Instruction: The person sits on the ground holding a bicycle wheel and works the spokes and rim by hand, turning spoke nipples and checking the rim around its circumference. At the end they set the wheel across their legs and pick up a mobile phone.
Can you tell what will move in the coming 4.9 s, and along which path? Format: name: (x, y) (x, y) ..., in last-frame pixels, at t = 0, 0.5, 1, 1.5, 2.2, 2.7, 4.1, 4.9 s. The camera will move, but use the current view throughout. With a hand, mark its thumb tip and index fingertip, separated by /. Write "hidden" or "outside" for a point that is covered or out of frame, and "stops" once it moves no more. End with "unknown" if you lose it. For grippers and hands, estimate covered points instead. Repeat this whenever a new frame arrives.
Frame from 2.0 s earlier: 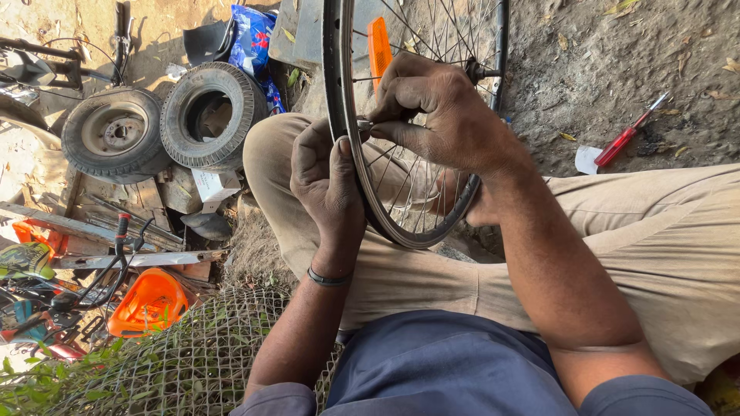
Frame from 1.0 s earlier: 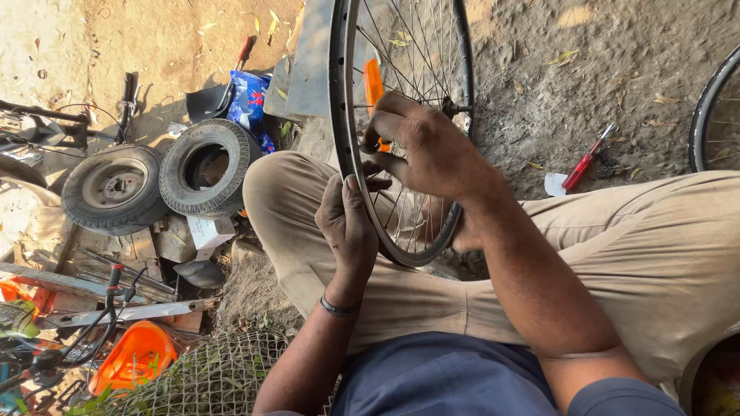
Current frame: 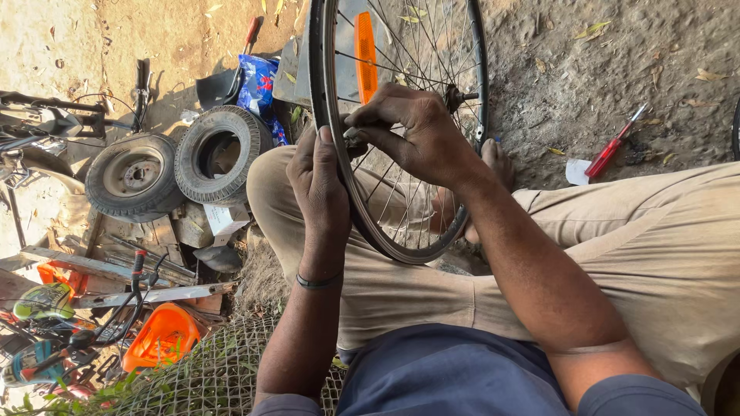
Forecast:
bicycle wheel with orange reflector: (400, 102) (400, 103) (399, 103) (404, 103) (418, 94) (422, 95) (437, 98) (416, 101)
small metal spoke wrench: (354, 134) (356, 133) (359, 136) (372, 135) (393, 130) (402, 125) (431, 92) (376, 124)
left hand: (324, 132)/(347, 126) (327, 130)/(344, 127) (329, 146)/(338, 132) (340, 146)/(342, 116) (368, 148)/(340, 106) (377, 141)/(348, 110) (399, 102)/(402, 97) (351, 121)/(362, 114)
right hand: (357, 136)/(351, 121) (358, 139)/(355, 117) (360, 153)/(367, 139) (347, 145)/(380, 122) (384, 152)/(374, 122) (392, 132)/(408, 119) (410, 101)/(426, 95) (380, 140)/(387, 109)

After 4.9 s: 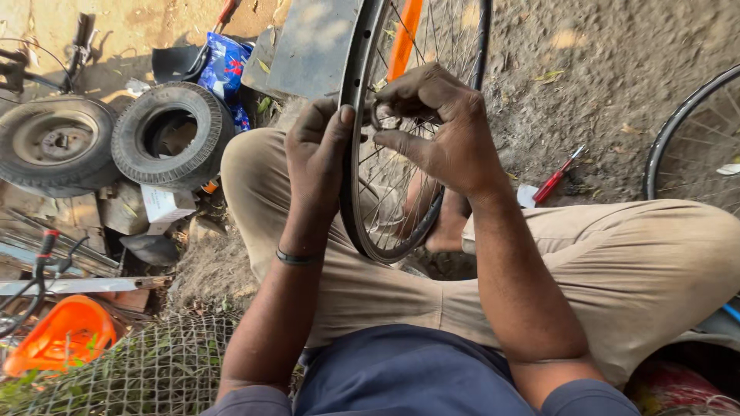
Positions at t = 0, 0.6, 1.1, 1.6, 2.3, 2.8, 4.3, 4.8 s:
small metal spoke wrench: (377, 117) (358, 127) (363, 127) (356, 126) (386, 108) (368, 122) (384, 123) (372, 112)
left hand: (349, 111)/(358, 107) (332, 134)/(327, 122) (336, 140)/(326, 123) (329, 138)/(319, 109) (347, 117)/(360, 122) (348, 123)/(341, 105) (361, 124)/(345, 98) (348, 122)/(318, 83)
right hand: (377, 134)/(390, 104) (362, 134)/(349, 116) (373, 133)/(364, 123) (358, 139)/(360, 126) (380, 131)/(396, 98) (364, 112)/(354, 106) (376, 138)/(364, 105) (361, 131)/(370, 94)

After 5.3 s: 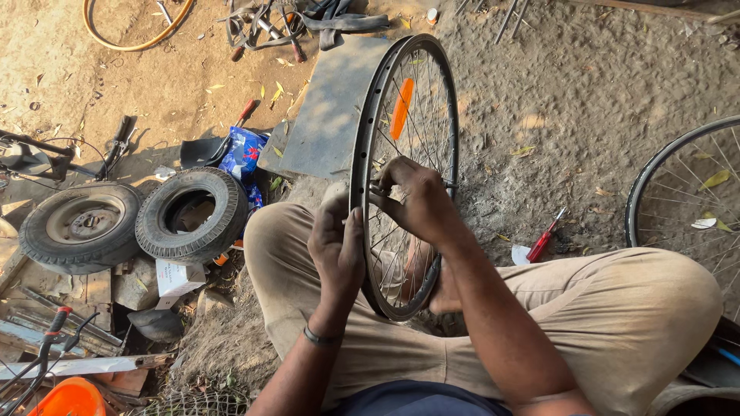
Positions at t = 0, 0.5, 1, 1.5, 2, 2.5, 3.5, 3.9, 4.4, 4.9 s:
bicycle wheel with orange reflector: (405, 171) (407, 168) (402, 172) (402, 170) (411, 172) (412, 172) (409, 171) (407, 171) (400, 169) (424, 176)
small metal spoke wrench: (377, 191) (385, 171) (375, 186) (375, 183) (392, 195) (391, 191) (389, 195) (386, 188) (374, 178) (411, 160)
left hand: (357, 212)/(355, 197) (364, 166)/(374, 176) (358, 184)/(357, 176) (359, 202)/(351, 174) (372, 208)/(355, 178) (373, 206)/(357, 183) (369, 207)/(345, 174) (368, 206)/(346, 181) (355, 195)/(349, 166) (394, 168)/(391, 160)
right hand: (369, 197)/(381, 184) (391, 184)/(394, 175) (381, 187)/(371, 180) (365, 205)/(381, 197) (381, 204)/(366, 180) (388, 199)/(377, 180) (373, 207)/(363, 177) (370, 189)/(384, 181) (359, 197)/(369, 191) (398, 166)/(413, 166)

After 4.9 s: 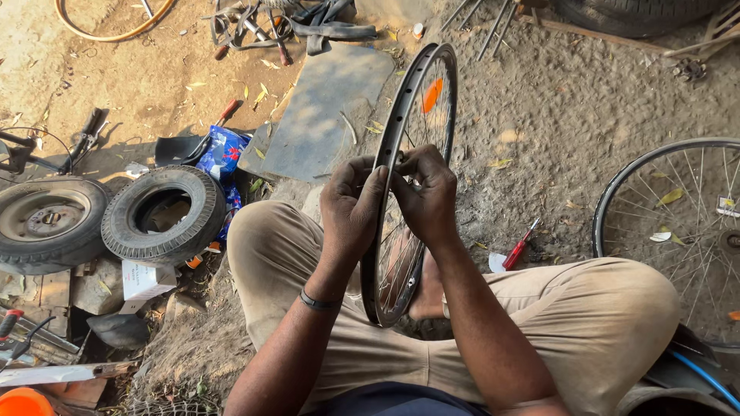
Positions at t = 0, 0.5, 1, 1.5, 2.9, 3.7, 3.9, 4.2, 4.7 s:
bicycle wheel with orange reflector: (410, 181) (403, 179) (400, 178) (396, 177) (391, 175) (394, 177) stops
small metal spoke wrench: (399, 165) (382, 194) (376, 195) (375, 191) (366, 181) (369, 185) (377, 186) (381, 189) (373, 188)
left hand: (382, 172)/(379, 164) (360, 205)/(360, 193) (358, 200)/(353, 186) (351, 199)/(346, 186) (346, 173)/(349, 178) (353, 182)/(347, 177) (360, 185)/(353, 179) (364, 186)/(357, 180) (355, 188)/(343, 170)
right hand: (386, 170)/(400, 171) (387, 204)/(383, 184) (378, 181)/(361, 177) (362, 190)/(376, 178) (368, 193)/(368, 182) (359, 200)/(360, 176) (357, 195)/(376, 180) (361, 188)/(375, 187) (372, 198)/(379, 196)

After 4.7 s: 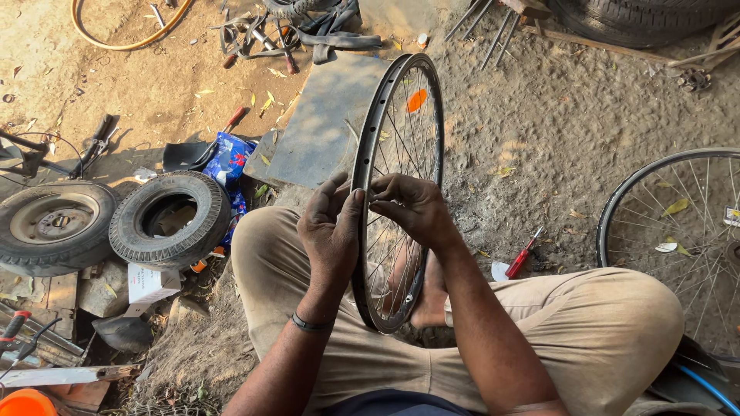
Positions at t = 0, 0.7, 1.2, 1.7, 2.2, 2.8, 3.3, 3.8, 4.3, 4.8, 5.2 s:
small metal spoke wrench: (375, 195) (389, 185) (374, 189) (374, 196) (380, 195) (381, 191) (360, 195) (358, 197) (373, 199) (382, 197) (393, 186)
left hand: (357, 195)/(345, 177) (366, 216)/(373, 208) (353, 178)/(360, 189) (356, 187)/(355, 179) (358, 230)/(358, 219) (363, 186)/(365, 180) (343, 195)/(339, 185) (341, 196)/(335, 177) (354, 218)/(353, 199) (368, 170)/(369, 187) (368, 176)/(364, 184)
right hand: (374, 205)/(381, 204) (381, 201)/(396, 190) (382, 197)/(377, 182) (366, 208)/(367, 190) (371, 202)/(376, 194) (383, 191)/(386, 184) (368, 205)/(361, 193) (356, 210)/(365, 205) (367, 207)/(374, 199) (390, 196)/(383, 188) (391, 205)/(395, 197)

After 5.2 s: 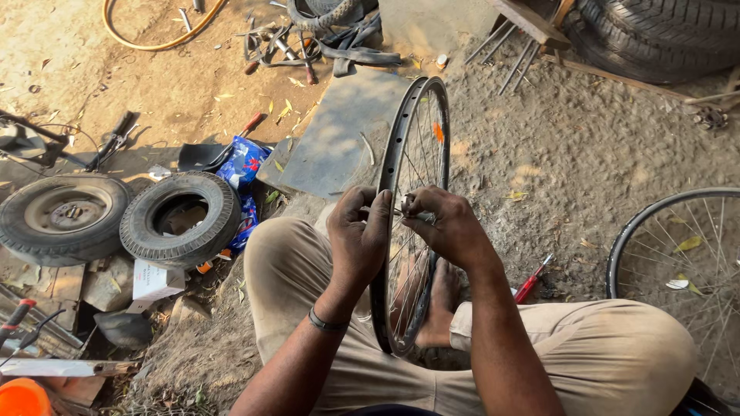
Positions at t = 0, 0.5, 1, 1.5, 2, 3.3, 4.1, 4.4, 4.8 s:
small metal spoke wrench: (408, 205) (401, 205) (411, 200) (420, 216) (421, 200) (389, 209) (399, 199) (404, 184) (399, 207)
left hand: (386, 195)/(381, 202) (385, 191)/(381, 187) (393, 195)/(383, 187) (391, 212)/(388, 200) (387, 242)/(394, 241) (367, 219)/(370, 209) (376, 249)/(380, 237) (377, 234)/(390, 237) (377, 211)/(378, 201)
right hand: (405, 223)/(410, 215) (405, 216)/(396, 203) (401, 209)/(413, 195) (396, 203)/(414, 204) (423, 205)/(437, 197) (375, 228)/(380, 188) (396, 209)/(399, 202) (402, 195)/(409, 195) (402, 217)/(407, 209)

